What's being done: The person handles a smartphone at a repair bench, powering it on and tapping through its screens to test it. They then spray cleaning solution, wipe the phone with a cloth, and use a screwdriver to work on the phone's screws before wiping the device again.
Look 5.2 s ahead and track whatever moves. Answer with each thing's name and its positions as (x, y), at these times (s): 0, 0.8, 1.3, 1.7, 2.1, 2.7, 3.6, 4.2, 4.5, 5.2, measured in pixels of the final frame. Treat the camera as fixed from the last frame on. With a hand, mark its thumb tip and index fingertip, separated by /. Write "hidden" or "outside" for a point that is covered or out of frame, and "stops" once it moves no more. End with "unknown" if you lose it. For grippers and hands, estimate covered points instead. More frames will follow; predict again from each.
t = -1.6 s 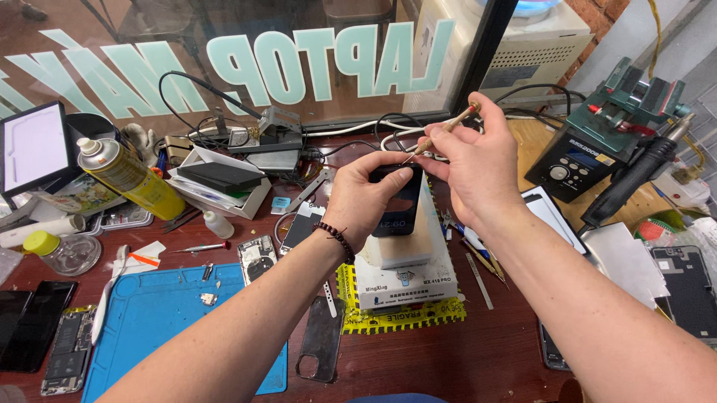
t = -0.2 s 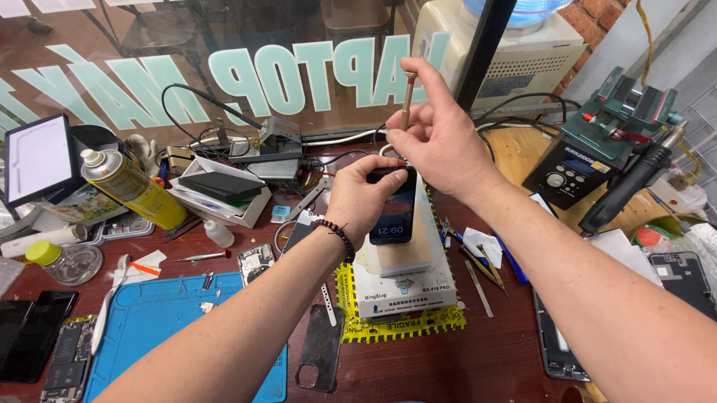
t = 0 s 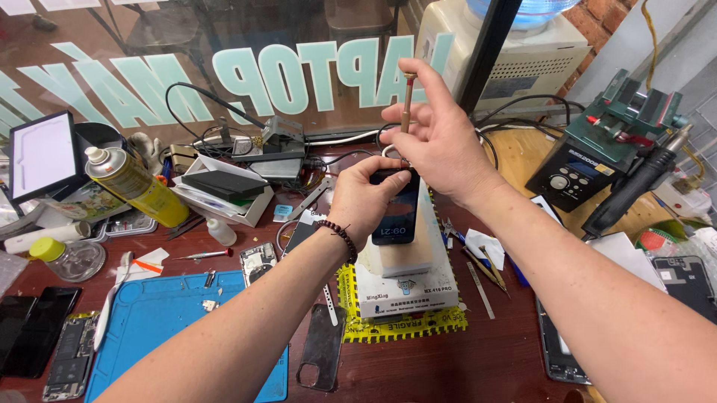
dark blue smartphone: (397, 208) (398, 210) (400, 211) (398, 212) (399, 211) (403, 219) (386, 207) (266, 230) (153, 247) (28, 261)
gold precision screwdriver: (407, 112) (404, 115) (416, 116) (414, 119) (411, 117) (452, 131) (471, 200) hidden hidden hidden
left hand: (408, 175)/(409, 171) (411, 175)/(410, 174) (413, 180)/(411, 179) (413, 180)/(410, 178) (412, 179)/(410, 179) (413, 205)/(415, 195) (391, 189)/(393, 181) (257, 212)/(270, 191) (152, 237)/(169, 225) (39, 260)/(49, 238)
right hand: (394, 136)/(401, 63) (394, 132)/(397, 68) (399, 133)/(411, 64) (398, 131)/(409, 67) (401, 138)/(409, 67) (445, 142)/(439, 119) (473, 206)/(470, 201) (287, 225)/(279, 216) (220, 237)/(217, 228) (155, 266)/(175, 274)

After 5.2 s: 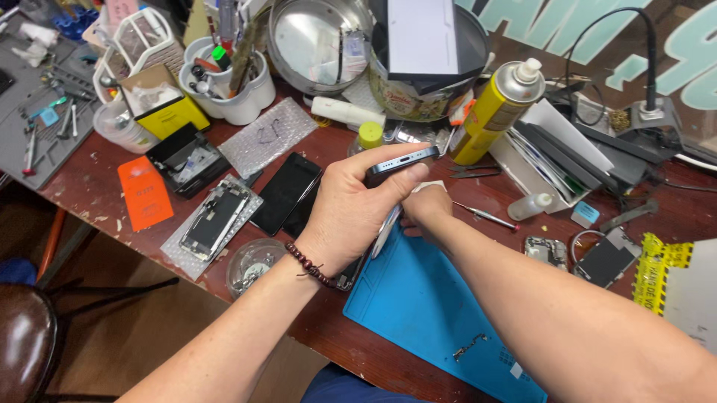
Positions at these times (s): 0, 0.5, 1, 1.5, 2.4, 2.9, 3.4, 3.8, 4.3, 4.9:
dark blue smartphone: (401, 167) (453, 159) (490, 181) (466, 186) (460, 168) (450, 127) (459, 134) (459, 137) (454, 143) (451, 142)
white toothbrush: (387, 227) (514, 204) (679, 166) (654, 104) (592, 96) (664, 100) outside outside outside hidden
left hand: (420, 175)/(426, 150) (479, 163)/(485, 140) (520, 186)/(520, 181) (466, 140)/(475, 146) (421, 104)/(438, 114) (470, 123)/(475, 118) (481, 140)/(484, 128) (482, 142)/(481, 124) (472, 152)/(475, 131) (475, 149)/(480, 126)
right hand: (395, 187)/(402, 202) (484, 166)/(482, 171) (523, 165)/(541, 175) (586, 95)/(566, 92) (543, 97)/(538, 63) (527, 118)/(498, 61) (546, 132)/(532, 69) (551, 131)/(523, 84) (552, 151)/(518, 99) (544, 146)/(518, 81)

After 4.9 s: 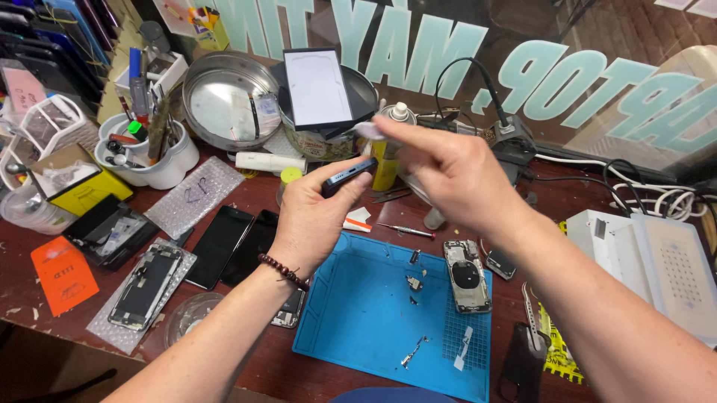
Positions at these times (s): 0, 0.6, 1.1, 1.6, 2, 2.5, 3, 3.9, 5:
dark blue smartphone: (348, 177) (365, 181) (352, 172) (288, 177) (286, 183) (282, 206) (316, 206) (332, 196) (378, 204)
white toothbrush: (412, 168) (442, 196) hidden (347, 235) (333, 241) stops
small white wiping cloth: (358, 218) (358, 218) (358, 218) (358, 218) (358, 218) (353, 220) (388, 200) (385, 102) (409, 182)
left hand: (367, 180)/(369, 161) (384, 209)/(367, 138) (298, 145)/(360, 141) (245, 155)/(294, 145) (245, 155)/(296, 154) (242, 176)/(294, 181) (282, 173)/(325, 177) (296, 161)/(352, 176) (363, 156)/(402, 173)
right hand: (416, 170)/(384, 125) (403, 178)/(399, 171) (387, 192)/(383, 182) (358, 222)/(356, 228) (377, 221)/(376, 217) (367, 218)/(369, 220) (402, 185)/(394, 185) (389, 107)/(388, 100) (394, 179)/(395, 168)

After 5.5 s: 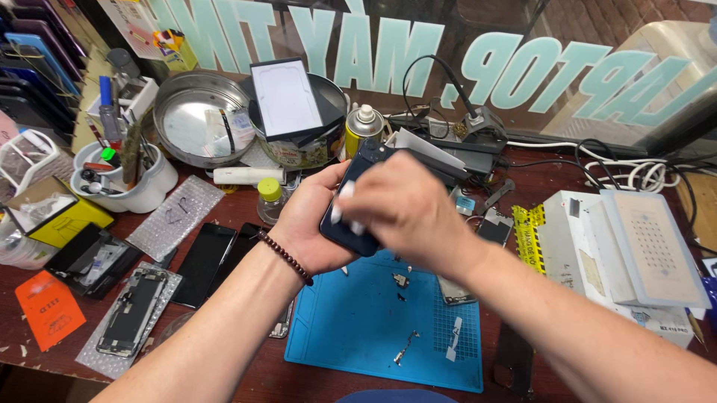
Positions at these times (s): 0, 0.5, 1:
dark blue smartphone: (354, 201) (361, 215) (352, 228)
small white wiping cloth: (345, 204) (373, 175) hidden
left hand: (358, 157)/(382, 168) (358, 159)/(387, 183) (379, 185)/(389, 194)
right hand: (356, 209)/(340, 200) (386, 180)/(373, 163) (374, 213)/(364, 202)

